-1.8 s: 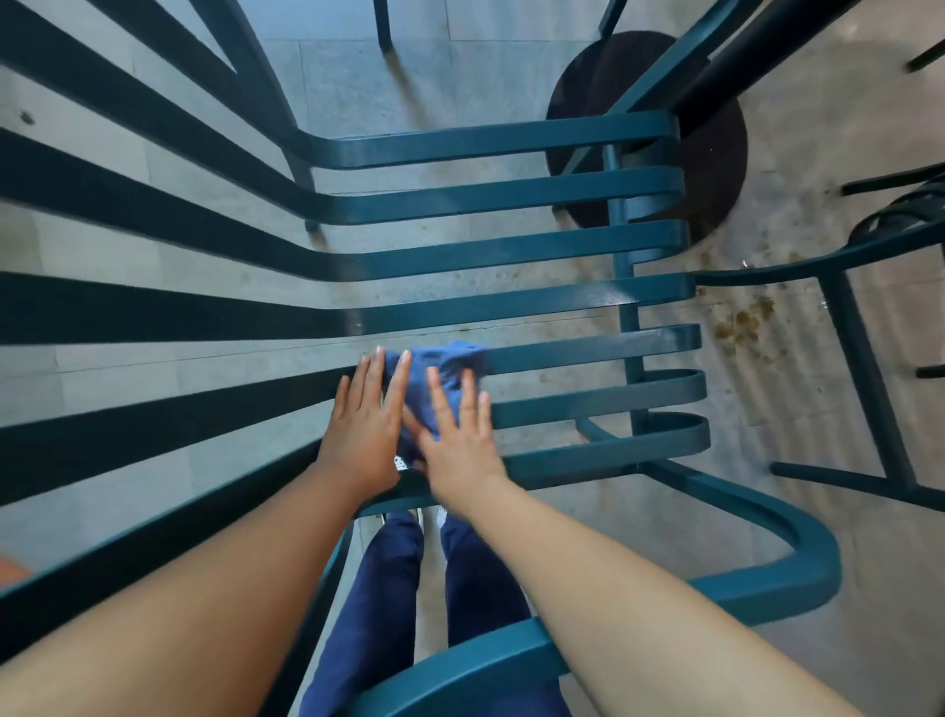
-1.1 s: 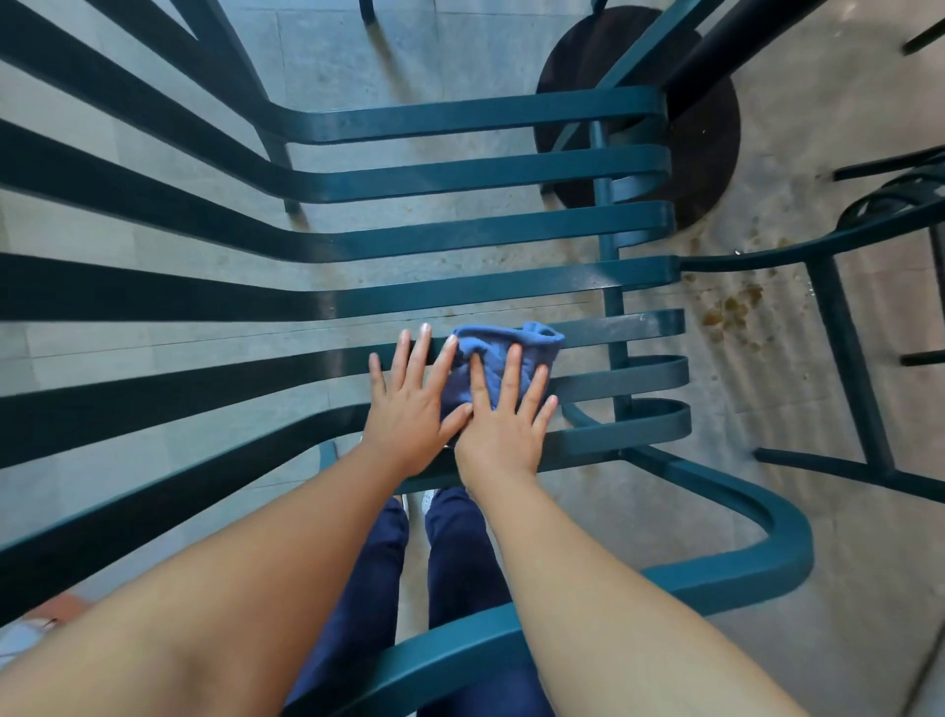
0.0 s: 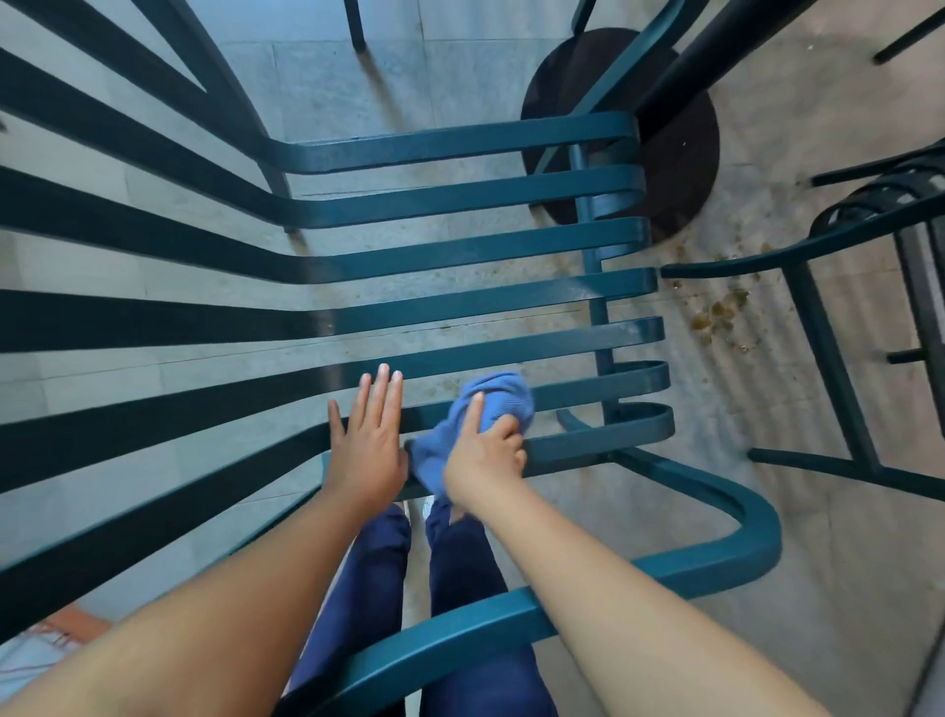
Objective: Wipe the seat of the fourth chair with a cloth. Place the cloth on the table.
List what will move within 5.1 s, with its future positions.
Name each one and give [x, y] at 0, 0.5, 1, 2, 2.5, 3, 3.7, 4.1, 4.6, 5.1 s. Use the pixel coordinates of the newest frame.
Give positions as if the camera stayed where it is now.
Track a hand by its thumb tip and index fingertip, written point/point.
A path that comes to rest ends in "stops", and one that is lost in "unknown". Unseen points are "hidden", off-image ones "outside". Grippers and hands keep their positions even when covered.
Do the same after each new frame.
blue cloth: [472, 421] [412, 435] [487, 427] [561, 425] [597, 424] [490, 402] [547, 311] [635, 259] outside outside
left hand: [397, 436]/[391, 367] [365, 448]/[370, 364] [431, 466]/[421, 379] [496, 451]/[473, 357] [546, 407]/[507, 356] [500, 354]/[491, 364] [526, 218]/[496, 207] [569, 276]/[658, 183] outside outside
right hand: [452, 445]/[479, 384] [359, 483]/[348, 423] [442, 473]/[440, 403] unknown

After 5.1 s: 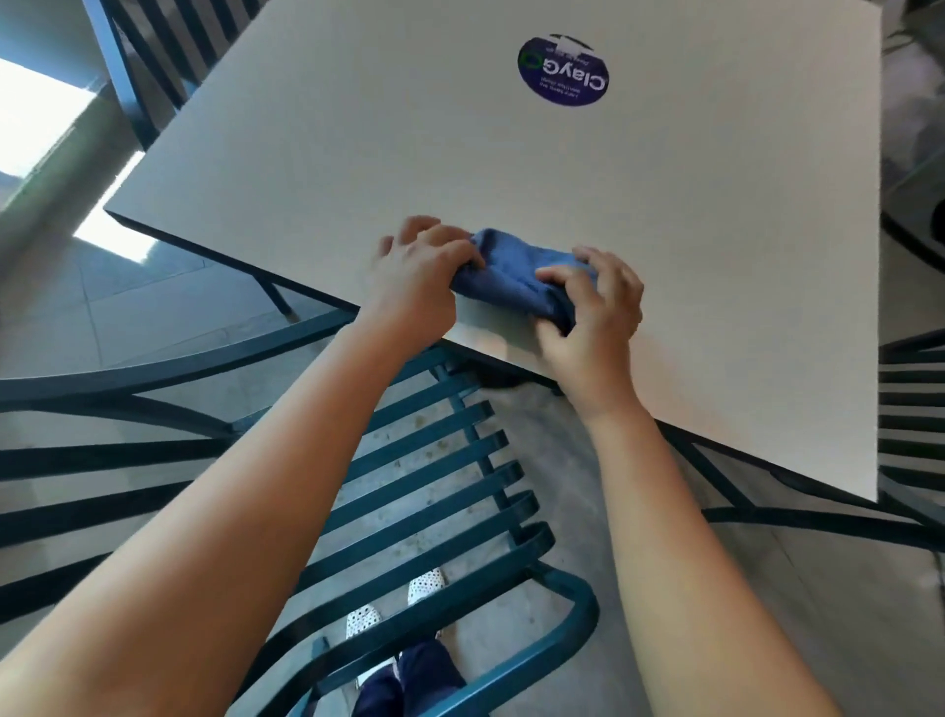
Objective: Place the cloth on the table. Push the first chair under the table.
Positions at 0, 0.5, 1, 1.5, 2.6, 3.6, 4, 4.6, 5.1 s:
teal slatted armchair: [340, 510] [340, 510] [340, 510] [340, 510] [312, 518] [321, 541] [367, 534] [400, 520] [419, 472]
left hand: [443, 297]/[482, 255] [500, 296]/[506, 254] [452, 383]/[458, 326] [251, 583]/[283, 525] outside outside outside outside outside/[203, 698]
right hand: [530, 326]/[533, 283] [509, 316]/[515, 276] [482, 362]/[503, 304] [299, 546]/[334, 483] outside outside outside outside outside

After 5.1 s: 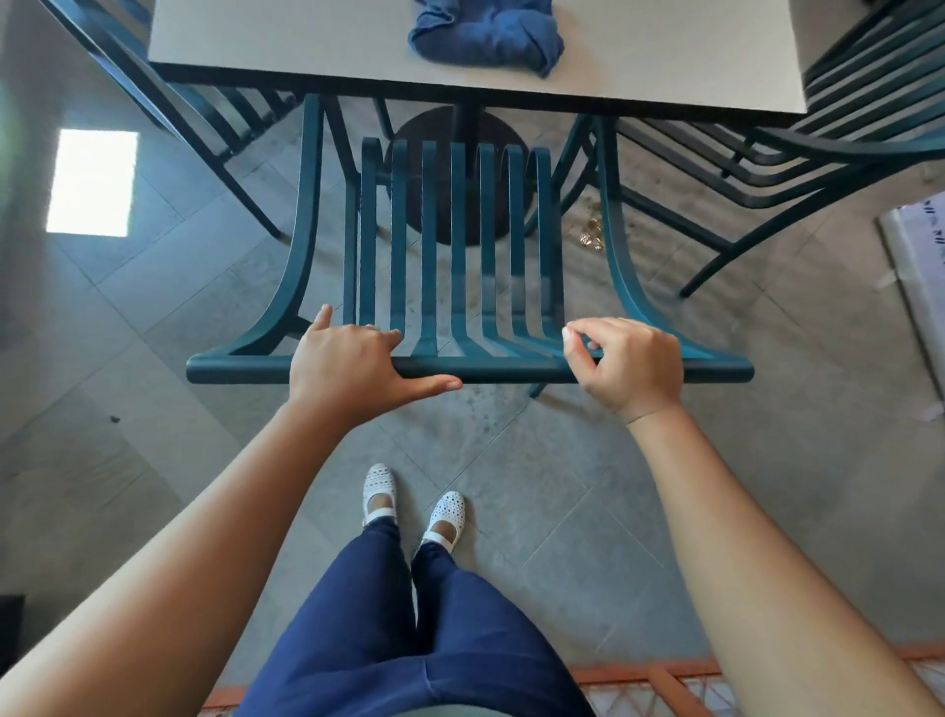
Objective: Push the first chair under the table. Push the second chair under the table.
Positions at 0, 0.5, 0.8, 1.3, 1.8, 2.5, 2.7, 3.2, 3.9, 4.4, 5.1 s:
teal slatted armchair: [459, 281] [459, 245] [464, 232] [467, 228] [467, 222] [704, 148] stops
teal slatted armchair: [783, 148] [783, 148] [783, 148] [783, 148] [783, 148] [783, 148] [783, 148] [783, 148] [783, 148] [783, 148] [799, 107]
left hand: [462, 380]/[396, 349] [454, 299]/[390, 293] [465, 276]/[395, 270] [471, 258]/[405, 269] [506, 251]/[464, 226] [704, 303]/[662, 226] [776, 305]/[739, 254] [845, 313]/[817, 300] [930, 205]/[893, 203] outside outside
right hand: [573, 323]/[570, 329] [572, 261]/[565, 276] [583, 236]/[574, 255] [591, 233]/[583, 251] [602, 234]/[601, 234] [679, 300]/[705, 259] [751, 320]/[779, 288] [838, 335]/[827, 325] [921, 232]/[900, 230] outside outside

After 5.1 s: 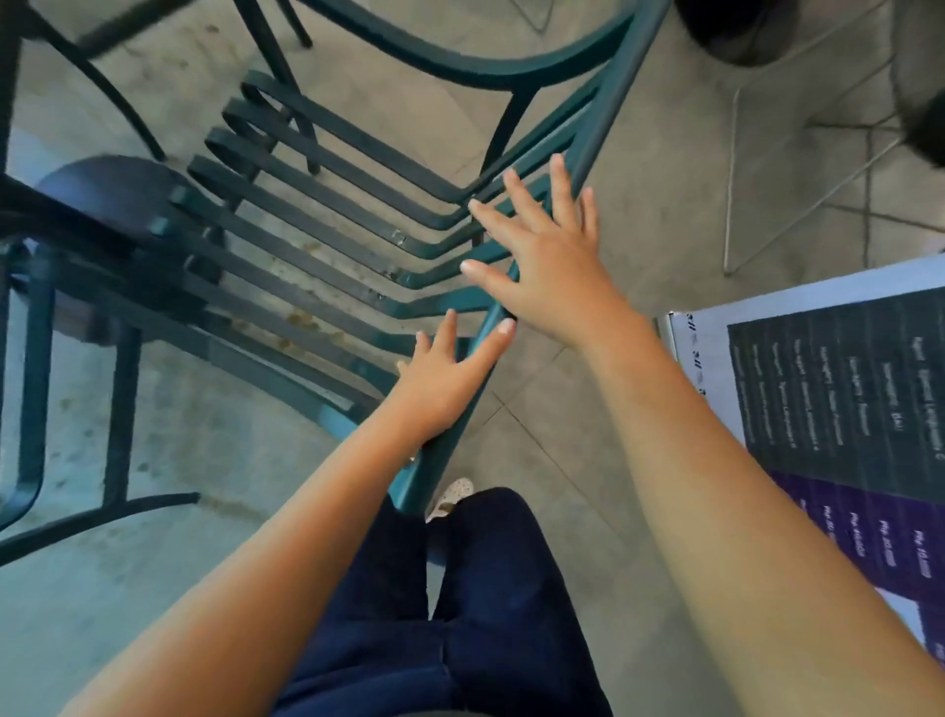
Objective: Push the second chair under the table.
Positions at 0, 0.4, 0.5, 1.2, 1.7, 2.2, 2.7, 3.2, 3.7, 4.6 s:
teal slatted armchair: [376, 266] [369, 260] [385, 256] [383, 260] [403, 253] [377, 218] [342, 187] [338, 190] [289, 189] [278, 191]
left hand: [518, 320]/[457, 306] [542, 282]/[448, 266] [549, 280]/[451, 288] [535, 322]/[469, 363] [585, 259]/[507, 300] [550, 175]/[503, 234] [513, 79]/[455, 179] [490, 77]/[431, 172] [411, 54]/[365, 166] [408, 39]/[353, 153]
right hand: [471, 254]/[476, 197] [508, 174]/[495, 138] [521, 166]/[505, 145] [552, 121]/[578, 149] [566, 62]/[591, 72] outside outside outside outside outside

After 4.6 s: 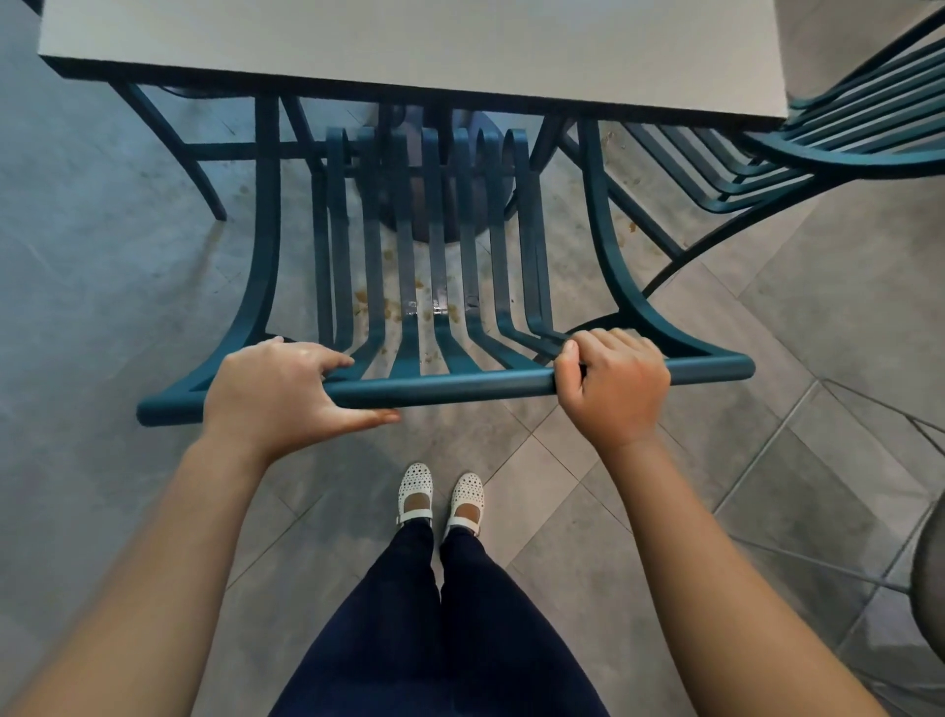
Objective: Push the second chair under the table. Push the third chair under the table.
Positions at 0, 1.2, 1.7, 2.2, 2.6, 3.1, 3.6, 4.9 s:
teal slatted armchair: [440, 288] [433, 264] [441, 267] [648, 217] stops
teal slatted armchair: [775, 155] [775, 155] [775, 155] [775, 155] [775, 155] [775, 155] [775, 155] [797, 115]
left hand: [404, 412]/[352, 362] [383, 387]/[345, 344] [519, 376]/[481, 314] [708, 348]/[640, 285] [856, 285]/[800, 234] outside outside outside
right hand: [577, 337]/[575, 367] [561, 322]/[562, 360] [545, 321]/[547, 319] [679, 316]/[690, 266] [857, 283]/[859, 244] outside outside outside

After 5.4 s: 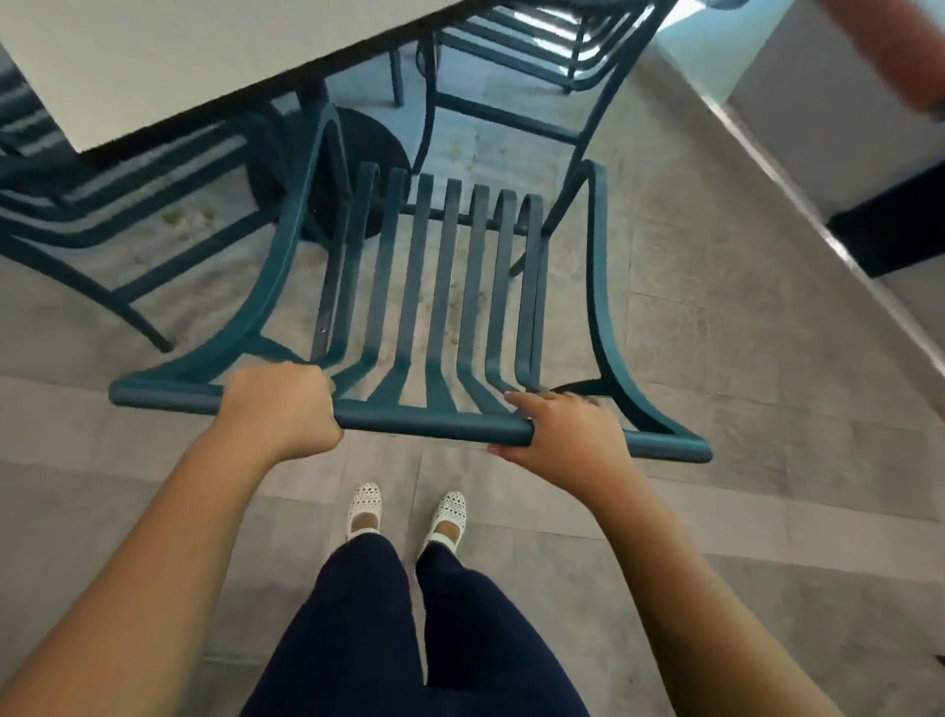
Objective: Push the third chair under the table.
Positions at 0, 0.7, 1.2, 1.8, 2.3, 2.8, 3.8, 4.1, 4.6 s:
teal slatted armchair: [439, 333] [441, 339] [475, 302] [497, 277] [496, 269] [500, 263] [469, 223] [472, 212] [467, 206]
left hand: [337, 415]/[330, 401] [450, 452]/[390, 458] [592, 367]/[483, 364] [651, 294]/[567, 338] [584, 309]/[565, 309] [591, 290]/[577, 292] [551, 241]/[543, 248] [608, 212]/[551, 251] [626, 196]/[519, 199]
right hand: [487, 436]/[503, 384] [552, 432]/[557, 391] [645, 332]/[624, 304] [681, 261]/[688, 249] [683, 252]/[688, 232] [693, 224]/[707, 205] [650, 179]/[663, 160] [666, 169]/[667, 151] [660, 138]/[643, 144]

